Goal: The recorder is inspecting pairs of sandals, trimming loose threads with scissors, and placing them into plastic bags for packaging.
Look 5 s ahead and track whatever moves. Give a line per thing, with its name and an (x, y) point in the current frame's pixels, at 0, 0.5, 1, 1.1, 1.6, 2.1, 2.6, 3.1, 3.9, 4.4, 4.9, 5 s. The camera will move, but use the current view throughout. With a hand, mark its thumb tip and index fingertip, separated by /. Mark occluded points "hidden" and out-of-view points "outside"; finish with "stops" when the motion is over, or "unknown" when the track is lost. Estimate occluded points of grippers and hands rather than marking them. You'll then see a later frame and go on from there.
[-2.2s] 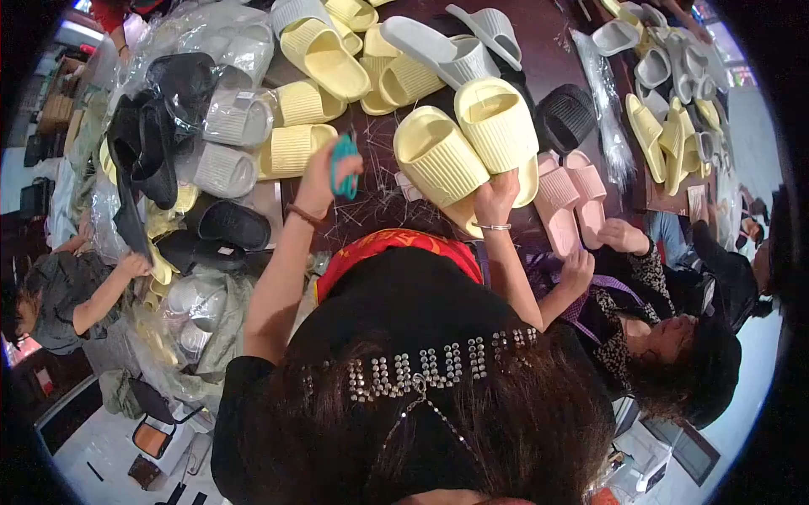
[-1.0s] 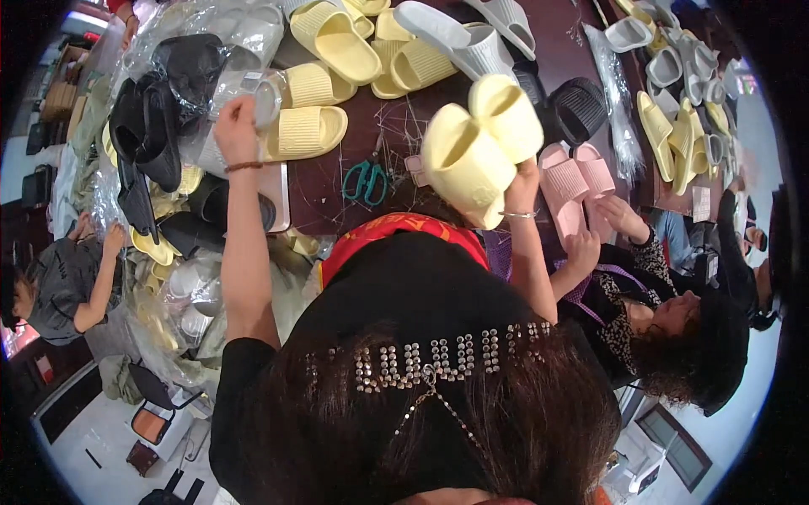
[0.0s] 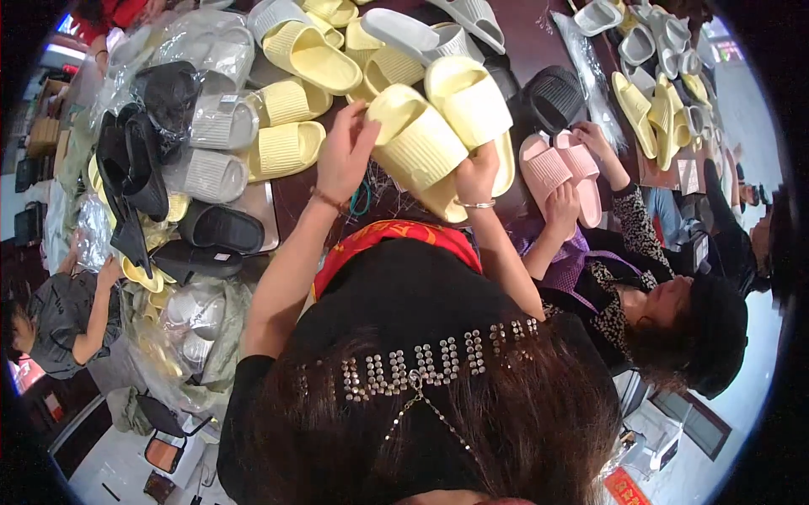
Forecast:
yellow ribbed sandal: (416, 148) (523, 134) (523, 128) (521, 131) (525, 131) (533, 128) (536, 127) (562, 149) (540, 129) (552, 133) (564, 145) (538, 138)
yellow ribbed sandal: (471, 114) (450, 113) (452, 97) (454, 98) (456, 92) (461, 84) (467, 72) (506, 98) (477, 82) (484, 88) (512, 112) (504, 111)
blue-bordered sticker: hidden (422, 151) (421, 140) (421, 142) (416, 142) (416, 142) (416, 130) hidden hidden hidden hidden hidden
blue-bordered sticker: hidden (505, 189) (492, 184) (491, 183) (483, 192) (475, 197) (465, 194) (518, 190) (476, 173) (478, 167) hidden hidden
left hand: (375, 124)/(372, 115) (361, 131)/(368, 116) (409, 156)/(399, 123) (411, 160)/(400, 124) (419, 149)/(396, 119) (420, 148)/(398, 117) (424, 145)/(416, 136) (402, 164)/(402, 157) (483, 182)/(466, 166) (478, 180)/(473, 174) (410, 183)/(412, 176) (411, 185)/(411, 178)
right hand: (457, 142)/(469, 121) (504, 147)/(485, 129) (504, 136)/(482, 113) (507, 142)/(483, 117) (509, 136)/(489, 117) (493, 124)/(468, 120) (488, 135)/(466, 115) (524, 131)/(504, 113) (514, 118)/(491, 98) (521, 122)/(497, 101) (532, 138)/(525, 121) (528, 136)/(526, 121)

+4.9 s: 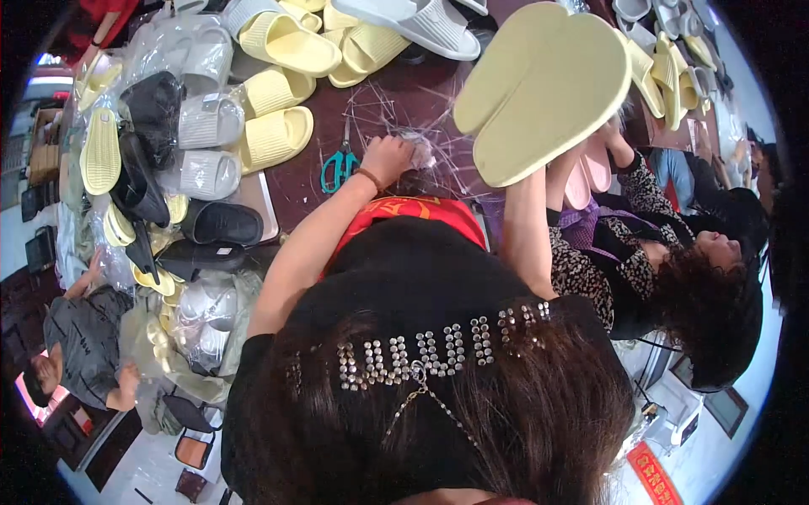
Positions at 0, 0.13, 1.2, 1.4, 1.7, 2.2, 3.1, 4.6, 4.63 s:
yellow ribbed sandal: (556, 98) (528, 94) (391, 178) (385, 176) (455, 78) (438, 43) (543, 77) (491, 60) (491, 60)
yellow ribbed sandal: (497, 69) (488, 70) (401, 79) (395, 63) (324, 94) (393, 121) (534, 114) (482, 124) (482, 124)
gray ribbed sandal: (415, 19) (415, 19) (415, 19) (415, 19) (415, 19) (415, 19) (415, 19) (303, 60) (300, 62)
gray ribbed sandal: hidden hidden outside outside outside outside outside (368, 132) (366, 127)
left hand: (405, 156)/(406, 149) (405, 156)/(405, 149) (330, 114)/(341, 100) (320, 107)/(337, 89) (255, 137)/(255, 118) (354, 146)/(342, 125) (348, 181)/(349, 171) (310, 96)/(311, 78) (309, 94)/(311, 77)
right hand: (520, 94)/(512, 78) (516, 92)/(514, 78) (406, 153)/(416, 126) (410, 156)/(402, 136) (454, 106)/(456, 77) (409, 131)/(430, 82) (560, 92)/(569, 91) (400, 47)/(393, 24) (399, 50)/(392, 25)

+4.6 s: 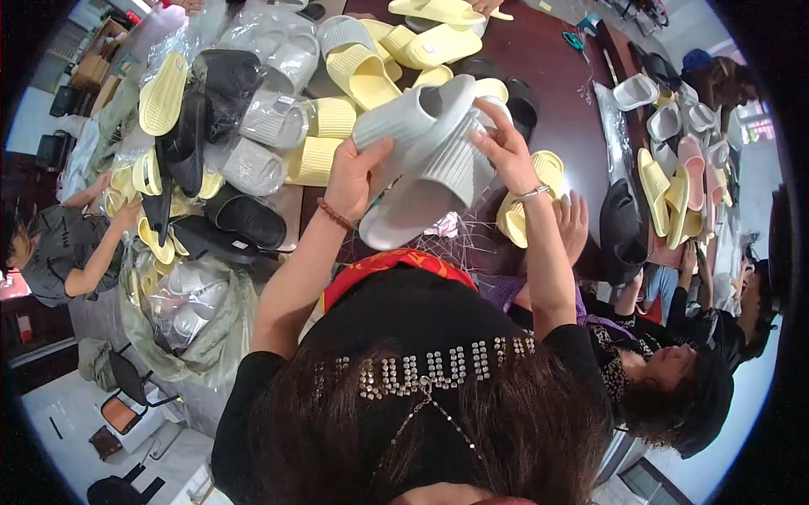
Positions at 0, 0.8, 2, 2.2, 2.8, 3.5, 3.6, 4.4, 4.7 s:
teal scissors: hidden hidden (365, 209) (339, 206) (388, 180) (358, 183) (342, 183) (340, 220) (340, 220)
gray ribbed sandal: (412, 122) (450, 108) (463, 112) (472, 110) (452, 106) (430, 120) (430, 120) (419, 146) (414, 152)
gray ribbed sandal: (430, 193) (427, 186) (457, 175) (464, 171) (455, 174) (454, 179) (455, 187) (471, 200) (471, 200)
left hand: (390, 144)/(395, 127) (436, 109)/(432, 100) (368, 217)/(362, 192) (344, 223)/(343, 199) (389, 194)/(410, 159) (364, 202)/(380, 166) (349, 205)/(357, 176) (388, 179)/(385, 163) (419, 157)/(417, 164)
right hand: (475, 134)/(474, 108) (466, 125)/(467, 120) (533, 121)/(521, 124) (537, 120)/(527, 122) (522, 109)/(510, 113) (524, 119)/(516, 115) (515, 126)/(509, 122) (446, 129)/(462, 109) (452, 152)/(458, 139)

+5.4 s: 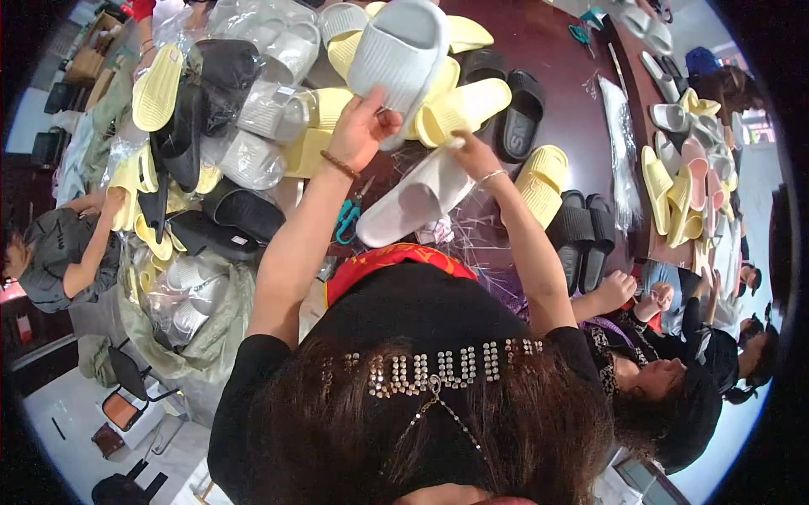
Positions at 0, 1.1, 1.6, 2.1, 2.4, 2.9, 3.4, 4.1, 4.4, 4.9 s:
gray ribbed sandal: (397, 61) (382, 109) (404, 98) (530, 136) (529, 154) (408, 190) (389, 219) (477, 119) (489, 111) (498, 92)
gray ribbed sandal: (418, 199) (445, 147) (485, 89) (464, 86) (467, 100) (407, 108) (374, 147) (335, 136) (383, 172) (415, 155)
left hand: (376, 91)/(388, 91) (380, 129)/(387, 143) (448, 173)/(450, 176) (406, 206)/(415, 193) (381, 182)/(388, 170) (327, 119)/(325, 100) (311, 150)/(306, 130) (265, 194)/(270, 176) (316, 214)/(319, 188) (381, 184)/(380, 162)
right hand: (454, 144)/(459, 129) (436, 160)/(406, 160) (430, 137)/(443, 118) (509, 116)/(488, 97) (522, 127)/(496, 103) (446, 154)/(444, 128) (417, 193)/(413, 167) (478, 129)/(484, 119) (463, 144)/(489, 131) (467, 140)/(497, 116)

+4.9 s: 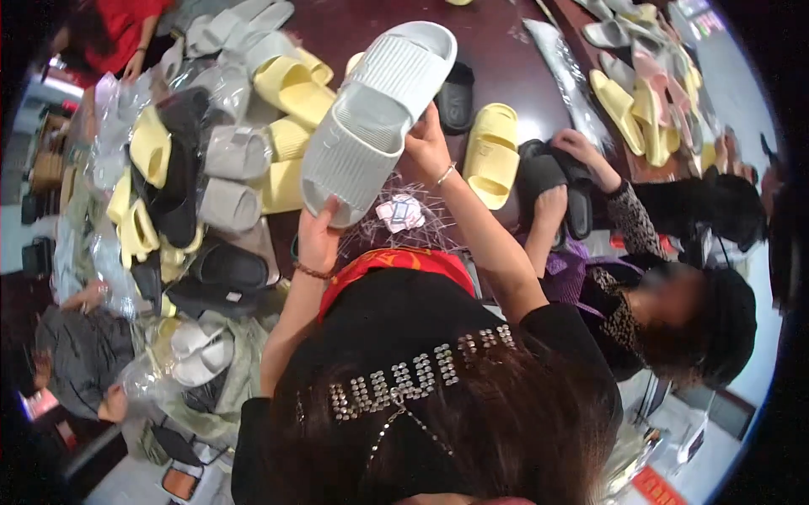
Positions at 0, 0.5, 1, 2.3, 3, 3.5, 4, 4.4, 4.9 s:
gray ribbed sandal: (404, 73) (515, 86) (506, 92) stops
yellow ribbed sandal: (395, 95) (395, 95) (395, 95) (283, 126) (343, 151) (343, 150) (346, 159) (343, 164) (349, 166)
yellow ribbed sandal: (360, 78) (360, 78) (360, 78) (339, 156) (372, 196) (376, 197) (388, 197) (392, 185) (387, 191)
left hand: (330, 199)/(326, 178) (315, 229)/(317, 220) (322, 236)/(321, 227) (269, 173)/(277, 162) (297, 173)/(304, 164) (304, 181)/(318, 174) (307, 195)/(315, 188) (296, 193)/(308, 186) (315, 254)/(306, 241)
right hand: (402, 129)/(425, 95) (538, 90)/(541, 81) (496, 63)/(497, 52) (331, 156)/(341, 139) (371, 189)/(374, 158) (377, 193)/(372, 165) (373, 184)/(390, 137) (382, 174)/(390, 135) (379, 177)/(378, 159)

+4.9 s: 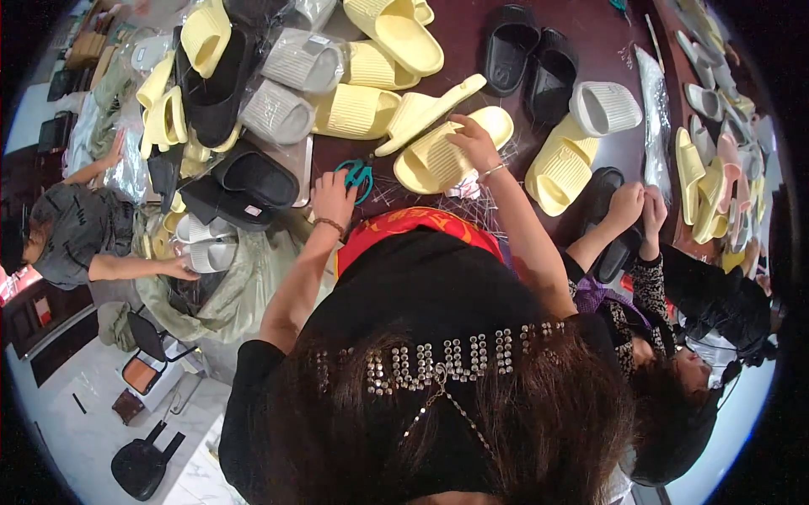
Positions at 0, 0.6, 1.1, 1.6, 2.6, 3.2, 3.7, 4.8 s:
teal scissors: (358, 177) (304, 214) (357, 209) (379, 178) (351, 187) (326, 187) stops
yellow ribbed sandal: (427, 114) (427, 114) (427, 114) (427, 114) (427, 114) (438, 111) (420, 109) (423, 153)
yellow ribbed sandal: (451, 151) (455, 159) (462, 163) (464, 163) (533, 156) (540, 161) (461, 166) (471, 106)
left hand: (353, 189)/(348, 172) (325, 206)/(325, 186) (372, 217)/(374, 212) (391, 190)/(402, 177) (354, 186)/(347, 167) (405, 128)/(400, 112) (396, 172)/(414, 160) (386, 149)/(380, 129)
right hand: (448, 136)/(452, 116) (447, 143)/(448, 128) (461, 148)/(460, 142) (466, 150)/(465, 144) (554, 144)/(557, 135) (563, 145)/(567, 137) (464, 145)/(471, 117) (454, 149)/(462, 126)

